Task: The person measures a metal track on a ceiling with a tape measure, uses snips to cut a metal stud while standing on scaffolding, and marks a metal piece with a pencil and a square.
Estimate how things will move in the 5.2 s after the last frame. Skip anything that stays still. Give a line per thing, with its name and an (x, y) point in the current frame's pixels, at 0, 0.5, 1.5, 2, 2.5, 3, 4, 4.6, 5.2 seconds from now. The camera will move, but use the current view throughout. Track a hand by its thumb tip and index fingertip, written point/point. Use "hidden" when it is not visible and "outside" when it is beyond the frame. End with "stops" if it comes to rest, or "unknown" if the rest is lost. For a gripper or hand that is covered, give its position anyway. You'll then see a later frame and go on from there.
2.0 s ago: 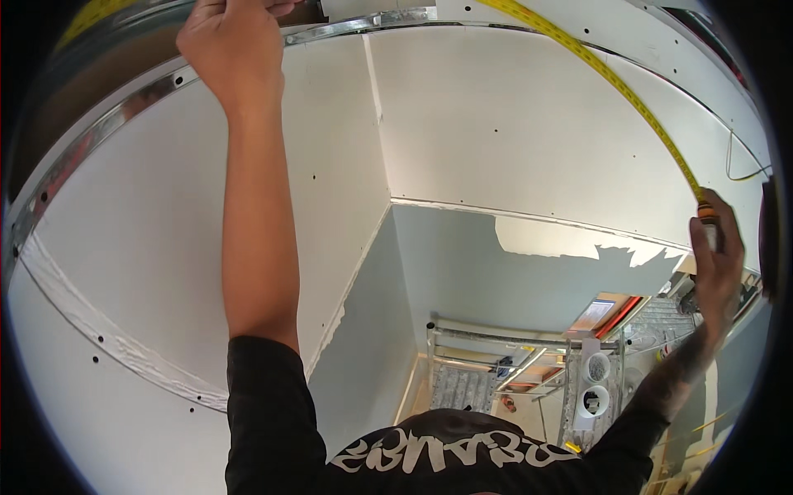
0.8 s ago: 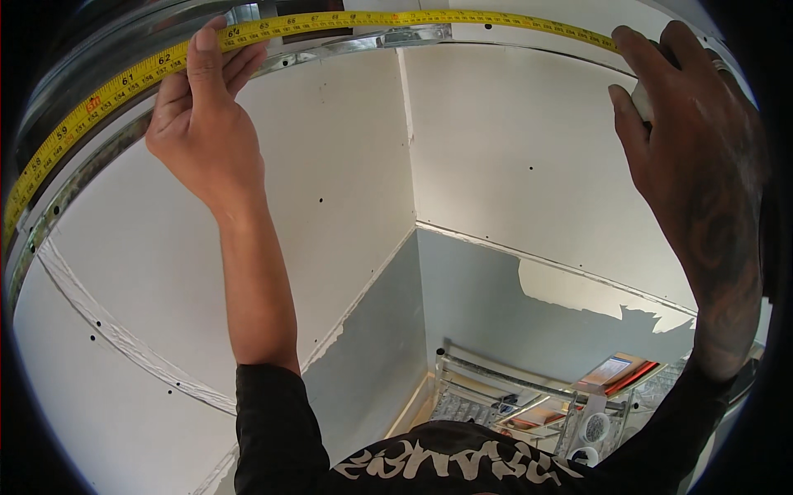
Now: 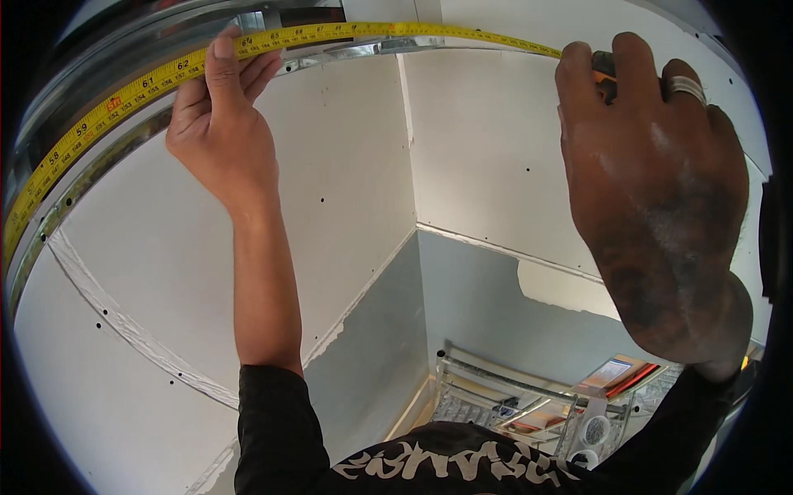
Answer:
orange and black tape measure with yellow blade: (605, 74) (597, 72) (621, 75) (612, 36) (617, 44) (623, 38) (640, 52) (462, 386) (339, 467)
left hand: (224, 42)/(239, 38) (252, 39)/(271, 36) (366, 22)/(371, 31) (367, 25)/(379, 42) (366, 22)/(379, 34) (367, 20)/(380, 34) (364, 15)/(378, 26) (357, 416)/(368, 412) unknown
right hand: (616, 106)/(600, 56) (619, 101)/(600, 57) (628, 104)/(614, 57) (607, 70)/(598, 25) (619, 69)/(620, 34) (623, 68)/(629, 40) (634, 85)/(637, 53) (463, 393)/(454, 382) (335, 478)/(332, 472)

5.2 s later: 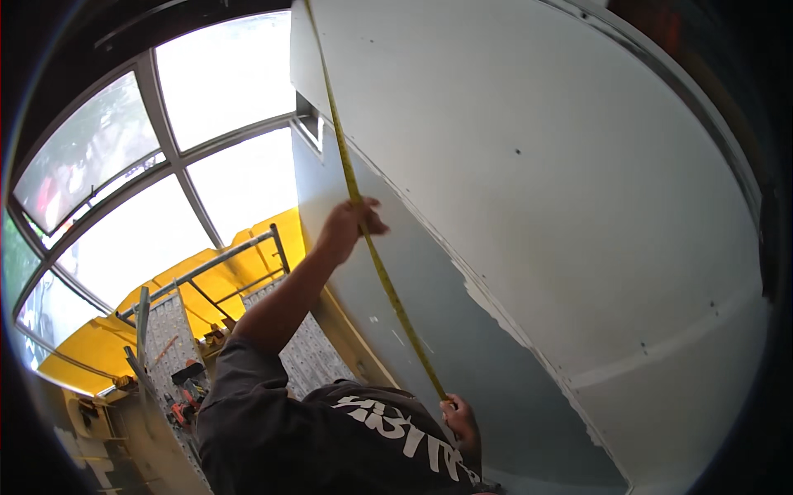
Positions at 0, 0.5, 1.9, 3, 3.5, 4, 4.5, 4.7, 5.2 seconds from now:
orange and black tape measure with yellow blade: (451, 407) (412, 382) (221, 346) (354, 383) (364, 410) (382, 375) (373, 369) (375, 374) (360, 434)
long silver metal angle strip: hidden hidden hidden (165, 386) (165, 386) (165, 386) (165, 386) (174, 410) (194, 419)
left hand: (356, 195)/(364, 196) (331, 189)/(340, 194) (207, 332)/(215, 334) (345, 400)/(354, 388) (345, 422)/(350, 413) (353, 385)/(374, 381) (345, 378)/(366, 371) (349, 383)/(368, 377) (338, 444)/(351, 438)
right hand: (440, 402)/(443, 396) (405, 378)/(408, 375) (231, 276)/(233, 278) (210, 362)/(207, 365) (190, 397)/(189, 391) (164, 389)/(163, 390) (153, 378)/(152, 378) (161, 407)/(159, 407) (174, 426)/(175, 429)

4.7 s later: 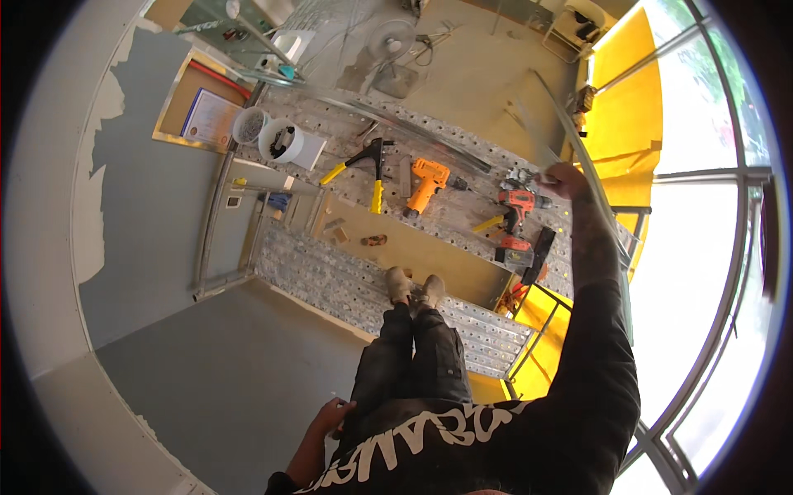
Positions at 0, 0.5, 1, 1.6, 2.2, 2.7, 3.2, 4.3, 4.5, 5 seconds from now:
orange and black tape measure with yellow blade: (338, 423) (313, 371) (336, 286) (464, 318) (508, 351) (495, 381) (492, 326) (491, 356) (460, 337) (432, 318)
long silver metal angle strip: (535, 142) (510, 164) (512, 235) (487, 318) (520, 295) (518, 318) (498, 345) (511, 254) (491, 251) (447, 262)
left hand: (356, 404)/(346, 408) (323, 351)/(320, 353) (365, 275)/(370, 273) (503, 313)/(485, 312) (531, 344)/(529, 347) (525, 372)/(518, 371) (520, 302)/(521, 314) (526, 333)/(527, 324) (495, 318)/(497, 315) (448, 294)/(448, 297)
right hand: (549, 181)/(551, 179) (514, 218)/(511, 212) (450, 419)/(446, 416) outside outside (506, 459)/(513, 461) (506, 476)/(512, 478) (534, 404)/(556, 399) (525, 406)/(537, 409) (520, 403)/(533, 405)

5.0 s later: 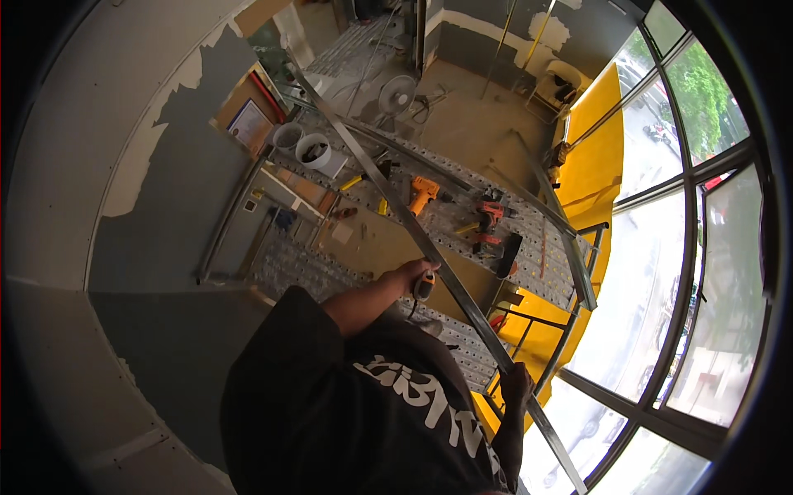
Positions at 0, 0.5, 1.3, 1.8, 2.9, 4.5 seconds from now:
orange and black tape measure with yellow blade: (424, 285) (391, 293) (350, 350) (383, 312) (455, 448) outside
long silver metal angle strip: (434, 257) (454, 321) (429, 311) (434, 273) stops
left hand: (438, 262)/(437, 269) (412, 281)/(411, 288) (367, 348)/(359, 341) (397, 305)/(395, 311) (538, 429)/(540, 438) outside
right hand: (500, 369)/(512, 370) (484, 351)/(491, 350) (469, 340)/(469, 340) (449, 342)/(459, 340) (456, 440)/(469, 435) unknown

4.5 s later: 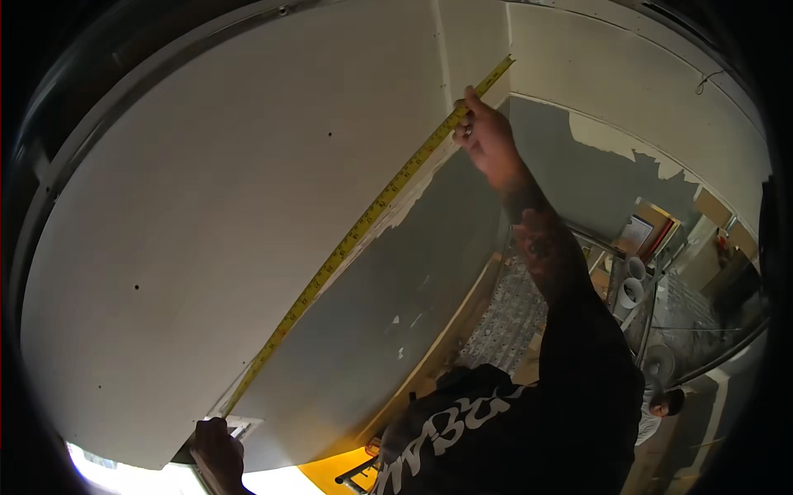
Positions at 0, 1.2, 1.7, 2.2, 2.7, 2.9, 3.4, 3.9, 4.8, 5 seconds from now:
orange and black tape measure with yellow blade: (213, 433) (421, 307) (423, 342) (442, 335) (444, 299) (425, 340) (409, 379) (422, 363) (408, 338) (404, 320)
left hand: (222, 434)/(224, 431) (444, 294)/(436, 302) (447, 336)/(443, 340) (461, 327)/(461, 333) (455, 290)/(454, 297) (434, 329)/(433, 339) (419, 373)/(418, 382) (432, 354)/(429, 363) (418, 316)/(420, 325) (414, 297)/(417, 306)
right hand: (468, 90)/(455, 104) (499, 296)/(495, 302) (483, 355)/(485, 358) (497, 342)/(500, 343) (585, 291)/(596, 293) (587, 282)/(588, 286) (590, 287)/(599, 281) (548, 310)/(556, 307) (447, 306)/(449, 309) (417, 285)/(416, 290)

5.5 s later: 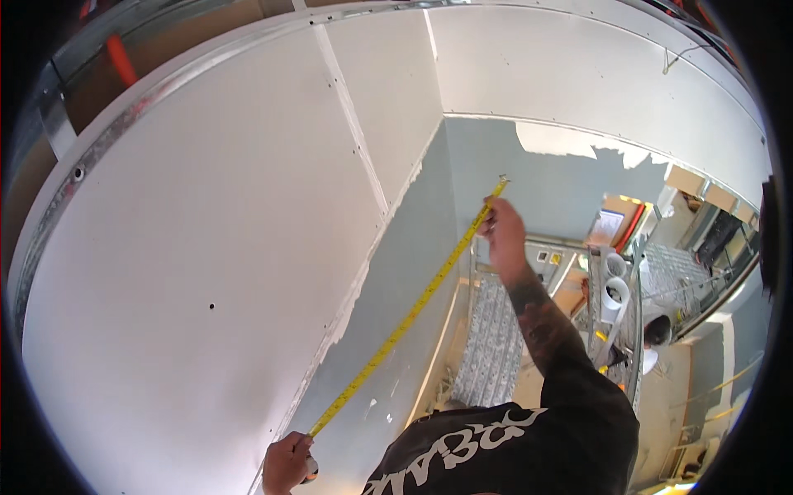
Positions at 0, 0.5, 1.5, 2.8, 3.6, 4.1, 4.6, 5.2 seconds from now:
orange and black tape measure with yellow blade: (306, 465) (263, 422) (233, 460) hidden hidden hidden (253, 166) (436, 90)
left hand: (308, 442)/(310, 445) (244, 387)/(248, 399) (184, 468)/(186, 442) unknown
right hand: (497, 200)/(483, 205) (359, 139)/(350, 153) (263, 491)/(174, 430) unknown

